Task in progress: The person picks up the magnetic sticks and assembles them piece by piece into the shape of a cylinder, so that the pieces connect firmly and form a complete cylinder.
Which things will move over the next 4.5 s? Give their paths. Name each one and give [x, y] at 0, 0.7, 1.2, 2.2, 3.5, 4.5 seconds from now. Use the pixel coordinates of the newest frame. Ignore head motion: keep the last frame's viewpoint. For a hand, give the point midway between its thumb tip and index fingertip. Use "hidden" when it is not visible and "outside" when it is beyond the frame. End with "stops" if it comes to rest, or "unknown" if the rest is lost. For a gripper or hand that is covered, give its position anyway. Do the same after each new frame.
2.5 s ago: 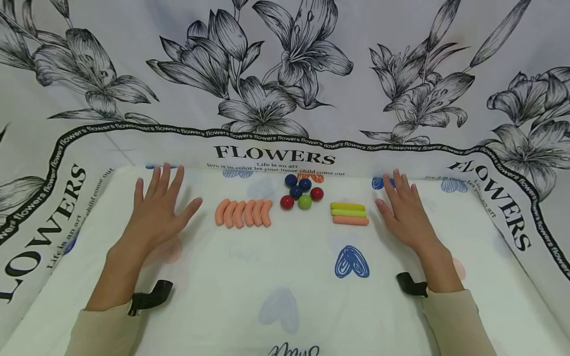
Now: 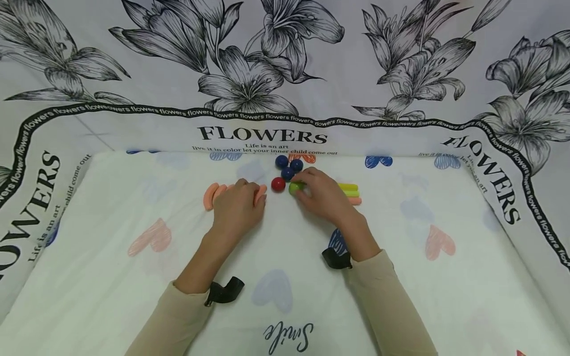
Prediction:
green magnetic ball: [295, 188] [295, 191] [296, 190] [298, 187] [301, 204] [305, 226]
red magnetic ball: [278, 184] [278, 184] [278, 184] [279, 197] [280, 192] [289, 197]
curved pink magnetic stick: [260, 195] [265, 201] [265, 202] [266, 209] [269, 212] [280, 218]
left hand: [254, 200] [254, 208] [259, 203] [264, 208] [267, 202] [277, 209]
right hand: [286, 189] [285, 192] [287, 192] [289, 188] [292, 207] [296, 230]

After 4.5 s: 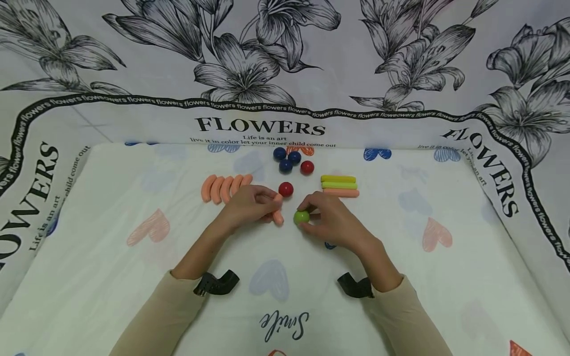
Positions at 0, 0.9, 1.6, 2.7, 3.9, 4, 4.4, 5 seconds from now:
green magnetic ball: [301, 218] [292, 229] [292, 228] [269, 256] stops
red magnetic ball: [286, 189] [285, 190] [286, 190] hidden [283, 200] [283, 200] [278, 204] [263, 213]
curved pink magnetic stick: [277, 211] [278, 211] [279, 211] [276, 217] [275, 222] [275, 223] [271, 228] [258, 238]
left hand: [274, 201] [274, 203] [274, 204] [274, 205] [272, 212] [273, 211] [268, 216] [253, 228]
right hand: [292, 223] [283, 232] [282, 232] [265, 192] [267, 180] [267, 182] [261, 183] [239, 187]

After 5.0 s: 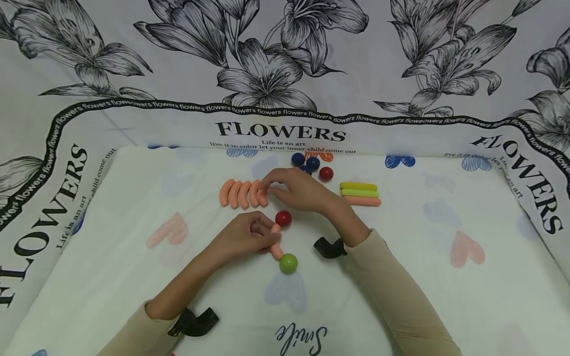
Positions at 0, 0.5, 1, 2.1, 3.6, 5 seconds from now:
red magnetic ball: [283, 219] [283, 219] [283, 219] [283, 219] [283, 219] [277, 235]
curved pink magnetic stick: [275, 244] [276, 244] [275, 245] [271, 245] [275, 249] [278, 274]
curved pink magnetic stick: [262, 195] [263, 195] [266, 197] [275, 194] [303, 204] [295, 215]
left hand: [271, 234] [270, 236] [270, 236] [269, 234] [269, 234] [281, 223]
right hand: [258, 191] [259, 198] [261, 198] [264, 198] [291, 207] [279, 219]

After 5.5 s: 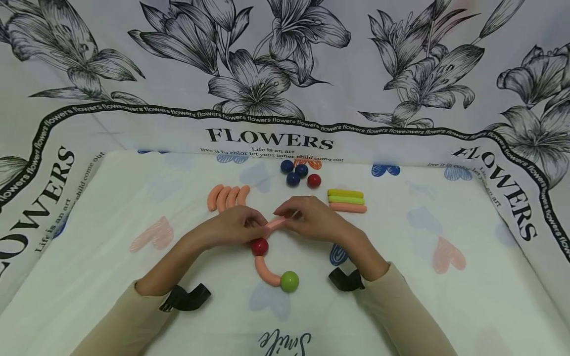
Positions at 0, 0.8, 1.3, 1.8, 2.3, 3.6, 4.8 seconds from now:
red magnetic ball: [313, 181] [313, 181] [313, 181] [313, 181] [312, 179] [307, 191] [293, 229]
right hand: [271, 222] [277, 210] [286, 200] [294, 191] [298, 178] [295, 193] [285, 233]

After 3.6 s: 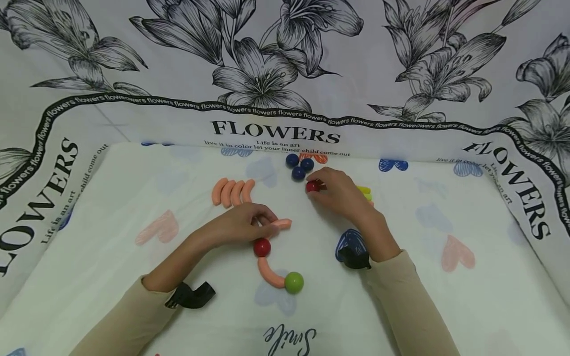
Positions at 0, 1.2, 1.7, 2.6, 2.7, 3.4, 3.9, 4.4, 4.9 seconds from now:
green magnetic ball: [294, 283] [294, 283] [294, 283] [294, 283] [294, 283] [293, 281] [291, 271] [295, 259] [298, 244]
red magnetic ball: [262, 247] [262, 247] [262, 247] [262, 247] [262, 247] [260, 250] [251, 256] [250, 267] [261, 272]
red magnetic ball: [313, 187] [299, 225] [299, 226] [300, 226] [300, 227] [294, 224] [277, 220] [268, 224] [265, 226]
curved pink magnetic stick: [267, 274] [267, 274] [267, 274] [267, 274] [267, 274] [267, 275] [267, 276] [274, 276] [285, 269]
curved pink magnetic stick: [278, 225] [279, 224] [279, 224] [280, 225] [279, 225] [274, 226] [258, 228] [249, 239] [251, 248]
left hand: [270, 230] [270, 230] [270, 230] [274, 231] [273, 230] [266, 230] [252, 233] [246, 240] [245, 249]
right hand: [301, 188] [290, 229] [289, 230] [292, 233] [291, 232] [289, 226] [278, 266] [283, 268] [286, 250]

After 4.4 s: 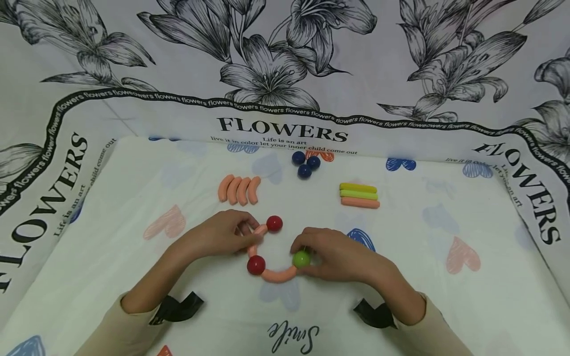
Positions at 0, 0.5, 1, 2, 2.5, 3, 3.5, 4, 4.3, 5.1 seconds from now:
green magnetic ball: [301, 259] [303, 245] [301, 242] [306, 221] [306, 221] [303, 216] stops
red magnetic ball: [256, 265] [266, 271] [267, 271] [303, 264] [304, 263] [311, 258] [317, 255] stops
red magnetic ball: [274, 223] [270, 225] [266, 227] [270, 235] [271, 234] [273, 237] [276, 239] stops
curved pink magnetic stick: [280, 276] [291, 269] [291, 268] [314, 244] [314, 244] [316, 236] [317, 230] stops
curved pink magnetic stick: [255, 237] [257, 247] [254, 250] [281, 260] [280, 259] [286, 260] [292, 259] stops
curved pink magnetic stick: [252, 190] [252, 190] [252, 190] [252, 190] [252, 190] [253, 188] [260, 188] [269, 191] [271, 192] [276, 214]
left hand: [252, 238] [251, 248] [245, 246] [263, 261] [243, 235] [247, 191] [253, 187] [262, 195] [268, 195] [274, 213]
right hand: [288, 267] [291, 250] [291, 247] [303, 227] [303, 228] [305, 229] stops

